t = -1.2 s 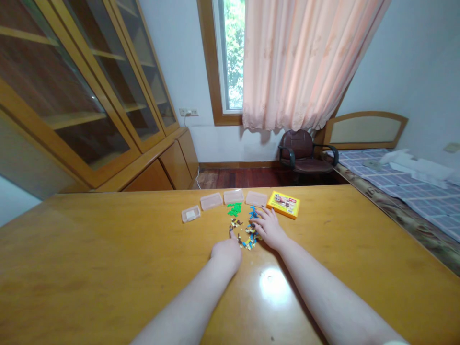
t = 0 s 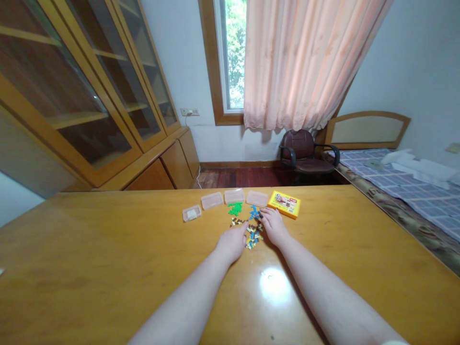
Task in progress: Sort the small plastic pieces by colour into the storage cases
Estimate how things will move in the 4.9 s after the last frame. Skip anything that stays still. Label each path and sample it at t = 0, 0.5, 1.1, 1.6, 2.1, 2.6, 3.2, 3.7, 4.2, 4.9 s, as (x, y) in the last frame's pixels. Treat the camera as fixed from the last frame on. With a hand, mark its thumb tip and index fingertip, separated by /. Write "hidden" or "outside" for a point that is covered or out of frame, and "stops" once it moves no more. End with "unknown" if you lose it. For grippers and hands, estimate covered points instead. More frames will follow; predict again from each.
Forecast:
left hand: (242, 236)/(246, 223) (249, 238)/(252, 224) (246, 243)/(242, 227) (237, 235)/(235, 224) (237, 243)/(238, 232) (240, 231)/(242, 220) (241, 233)/(243, 226) (254, 246)/(255, 230) (248, 239)/(251, 238) (250, 240)/(255, 239)
right hand: (262, 216)/(256, 216) (258, 219)/(253, 226) (251, 231)/(246, 230) (259, 224)/(252, 221) (257, 223)/(252, 223) (255, 225)/(249, 224) (258, 221)/(253, 222) (255, 222)/(255, 228) (254, 225)/(258, 235) (258, 221)/(258, 230)

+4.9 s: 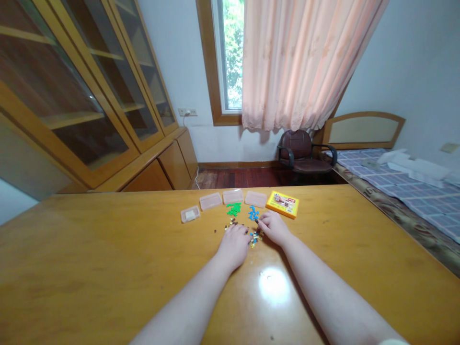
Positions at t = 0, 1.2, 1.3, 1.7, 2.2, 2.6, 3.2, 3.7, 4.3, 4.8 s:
left hand: (249, 240)/(254, 239) (241, 233)/(246, 232) (245, 239)/(250, 241) (245, 238)/(251, 236) (243, 237)/(251, 230) (245, 236)/(249, 228) (242, 230)/(244, 231) (242, 231)/(244, 228) (243, 240)/(242, 245) (242, 238)/(247, 242)
right hand: (257, 221)/(257, 230) (257, 219)/(259, 228) (256, 220)/(259, 232) (255, 221)/(256, 227) (255, 221)/(254, 227) (254, 224)/(256, 232) (252, 227)/(253, 235) (255, 226)/(249, 222) (251, 231)/(254, 240) (253, 225)/(254, 234)

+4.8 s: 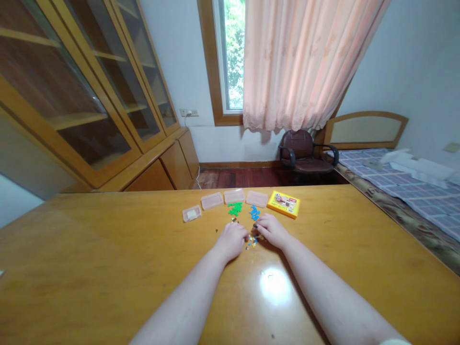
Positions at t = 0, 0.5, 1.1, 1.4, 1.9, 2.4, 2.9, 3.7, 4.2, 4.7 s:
left hand: (244, 238)/(248, 241) (244, 236)/(252, 232) (245, 236)/(252, 235) (243, 234)/(251, 226) (243, 235)/(252, 226) (243, 235)/(250, 234) (248, 238)/(254, 240) (244, 235)/(251, 240) stops
right hand: (254, 225)/(255, 234) (254, 227)/(257, 237) (255, 225)/(255, 235) (252, 233)/(255, 239) (256, 222)/(257, 228) (256, 227)/(259, 234) (257, 222)/(255, 224) (257, 238)/(257, 235) (257, 223)/(260, 234) (259, 220)/(259, 226)

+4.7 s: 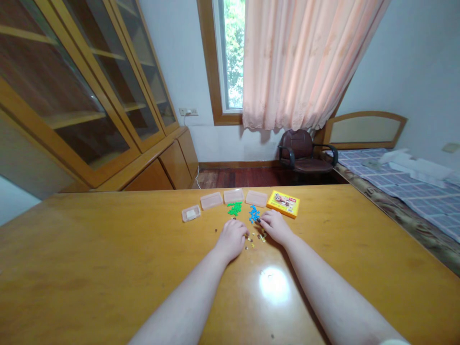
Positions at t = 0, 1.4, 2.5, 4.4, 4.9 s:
pile of small mixed-colour plastic pieces: (254, 237) (242, 233) (244, 235) (261, 235) (281, 235)
left hand: (244, 235)/(250, 237) (233, 225)/(224, 213) (239, 225)/(229, 212) (261, 242)/(257, 223) (283, 241)/(279, 221)
right hand: (258, 220)/(259, 226) (251, 232)/(247, 225) (251, 240)/(249, 221) unknown

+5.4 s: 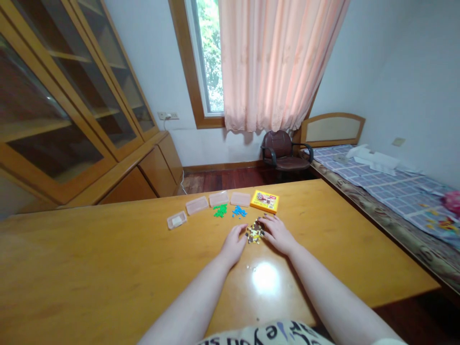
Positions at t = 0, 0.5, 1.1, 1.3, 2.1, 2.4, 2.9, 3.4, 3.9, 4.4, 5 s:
pile of small mixed-colour plastic pieces: (254, 232) (264, 230) (261, 228) (262, 228) (261, 229) (260, 227) (259, 229) stops
left hand: (245, 236)/(248, 226) (263, 237)/(263, 223) (258, 230)/(259, 219) (258, 230)/(258, 216) (260, 234)/(263, 221) (259, 231)/(262, 221) (257, 231)/(258, 219) (257, 232)/(262, 225) (251, 229)/(256, 222) (250, 227)/(255, 224) (246, 225)/(252, 227)
right hand: (263, 231)/(258, 220) (267, 228)/(262, 222) (265, 229)/(262, 221) (265, 229)/(262, 219) (270, 229)/(265, 220) (266, 231)/(262, 219) (264, 231)/(261, 218) (269, 227)/(265, 221) (271, 226)/(267, 225) (266, 229)/(263, 221) (260, 234)/(257, 221)

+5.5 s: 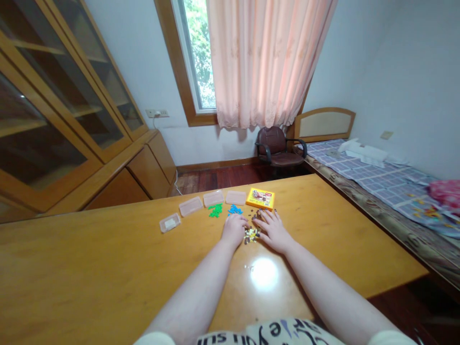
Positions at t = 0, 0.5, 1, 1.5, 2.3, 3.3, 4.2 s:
right hand: (257, 235)/(253, 221) (264, 228)/(260, 219) (265, 229)/(261, 225) (262, 229)/(260, 219) stops

